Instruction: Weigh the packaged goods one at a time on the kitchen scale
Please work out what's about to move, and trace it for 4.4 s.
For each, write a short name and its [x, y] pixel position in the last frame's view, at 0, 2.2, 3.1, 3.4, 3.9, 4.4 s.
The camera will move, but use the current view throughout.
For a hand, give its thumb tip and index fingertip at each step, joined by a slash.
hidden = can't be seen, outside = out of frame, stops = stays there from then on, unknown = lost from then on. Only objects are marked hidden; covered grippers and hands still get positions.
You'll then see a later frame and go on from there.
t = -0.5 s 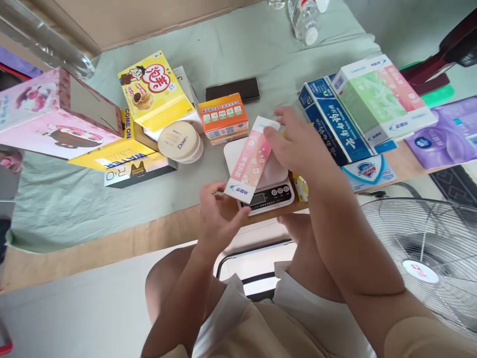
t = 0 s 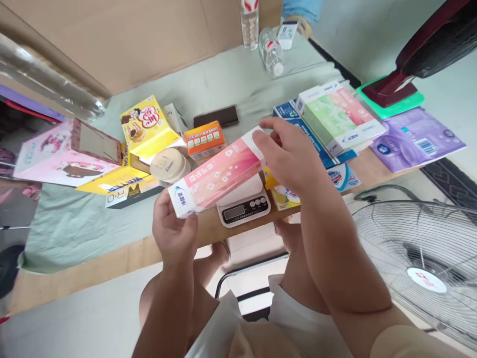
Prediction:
pink toothpaste box: [218, 173] [301, 128] stops
silver and black R&O toothpaste box: [134, 192] [134, 192] [134, 192] [127, 207] [115, 211] [229, 182]
left hand: [199, 205]/[174, 185] [268, 104]/[278, 113] [99, 211]/[105, 207] [73, 217]/[97, 223] [75, 247]/[73, 258] [216, 211]/[208, 211]
right hand: [252, 128]/[254, 124] [358, 131]/[362, 103] [135, 222]/[148, 207] [137, 223]/[145, 210] [128, 234]/[128, 208] [225, 170]/[235, 157]

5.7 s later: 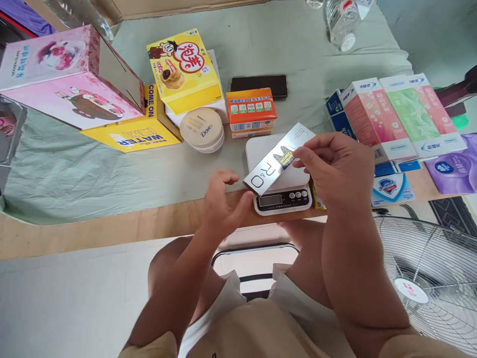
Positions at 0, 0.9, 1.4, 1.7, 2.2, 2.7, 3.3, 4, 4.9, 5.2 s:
silver and black R&O toothpaste box: [279, 159] [313, 169] [430, 88] [401, 104] stops
round cream Dove jar: [202, 129] [202, 129] [202, 129] [202, 129] [202, 129] [203, 133] [201, 158] [274, 152] [285, 157] [284, 156]
left hand: [248, 191]/[239, 182] [274, 190]/[257, 152] [407, 49]/[427, 33] [381, 75]/[408, 47] [220, 145]/[212, 145] [185, 137]/[186, 125] [204, 182]/[190, 138] [270, 175]/[266, 131] [229, 170]/[227, 173] [236, 151]/[237, 171]
right hand: [293, 149]/[301, 149] [372, 135]/[366, 118] [425, 146]/[460, 112] [391, 146]/[407, 120] [392, 152]/[412, 125] [205, 161]/[209, 139] [200, 185]/[206, 144] [263, 174]/[277, 128] [307, 149]/[320, 123] [289, 159]/[298, 132]

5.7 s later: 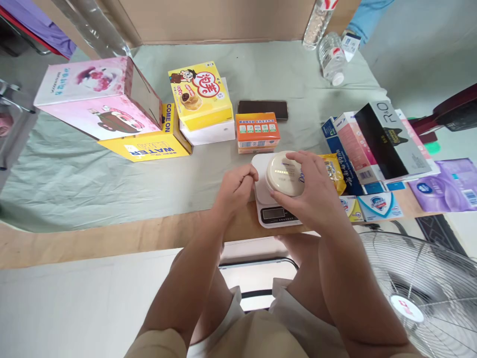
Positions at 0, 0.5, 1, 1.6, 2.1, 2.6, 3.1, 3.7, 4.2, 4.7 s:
round cream Dove jar: [285, 175] [314, 137] [311, 126] [316, 132] stops
yellow cream puff box: [199, 94] [199, 94] [199, 94] [199, 94] [210, 100] [217, 101] [286, 173] [282, 183] [280, 177] [430, 242]
left hand: [249, 179]/[254, 184] [278, 162]/[291, 141] [270, 140]/[291, 137] [227, 141]/[250, 137] [187, 145]/[207, 131] [200, 146]/[205, 151] [257, 198]/[247, 212] [239, 179]/[222, 198] [261, 181]/[249, 175] [420, 304]/[371, 251]
right hand: [274, 191]/[283, 158] [295, 162]/[313, 124] [311, 147]/[298, 113] [251, 125]/[240, 91] [185, 90]/[187, 76] [204, 75]/[206, 62] [295, 159]/[300, 146] [313, 192]/[318, 179] [284, 216]/[299, 192] [473, 285]/outside

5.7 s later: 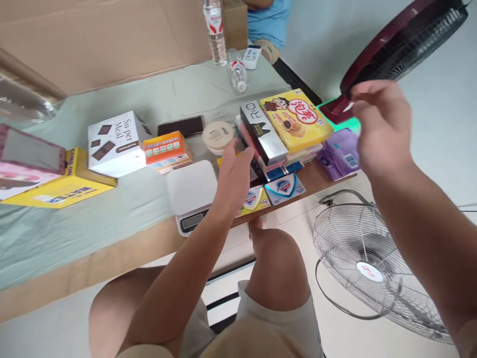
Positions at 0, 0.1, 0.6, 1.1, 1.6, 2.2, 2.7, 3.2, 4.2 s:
orange wrapped pack: [165, 151] [165, 151] [165, 156] [160, 143] [180, 189] [175, 190] [177, 186] [154, 199] [233, 100]
right hand: [344, 111]/[347, 97] [342, 126]/[342, 110] [176, 172]/[158, 150] [172, 169]/[147, 132] [183, 206]/[166, 183] [193, 179]/[199, 173] [183, 191]/[185, 183] [158, 200]/[161, 192] [209, 143]/[206, 143]

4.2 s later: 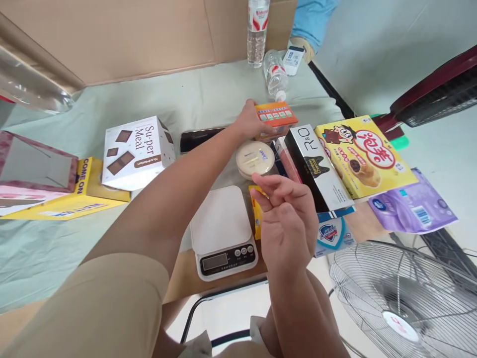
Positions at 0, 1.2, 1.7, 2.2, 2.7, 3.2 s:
orange wrapped pack: [275, 116] [278, 126] stops
white Super Meal box: [138, 151] [143, 158] [147, 164] [123, 187] [152, 227] [202, 236]
left hand: [277, 135]/[260, 110] [126, 216]/[137, 212] [128, 221]/[127, 204] [128, 227]/[122, 199] [142, 344]/[112, 289] [155, 283]/[169, 266]
right hand: [278, 202]/[272, 199] [154, 162]/[169, 154] [158, 175]/[175, 162] [156, 190]/[165, 173] [211, 267]/[219, 224] [265, 269]/[273, 238]

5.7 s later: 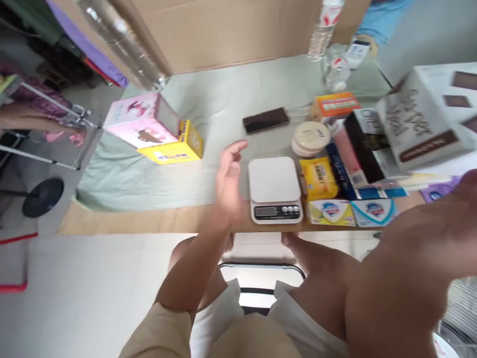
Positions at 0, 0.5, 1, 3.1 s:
large pink cartoon box: [143, 119] [143, 119] [138, 113] [419, 225]
left hand: [233, 161]/[245, 143] [110, 163]/[122, 150] [119, 180]/[110, 148] [376, 298]/[349, 194]

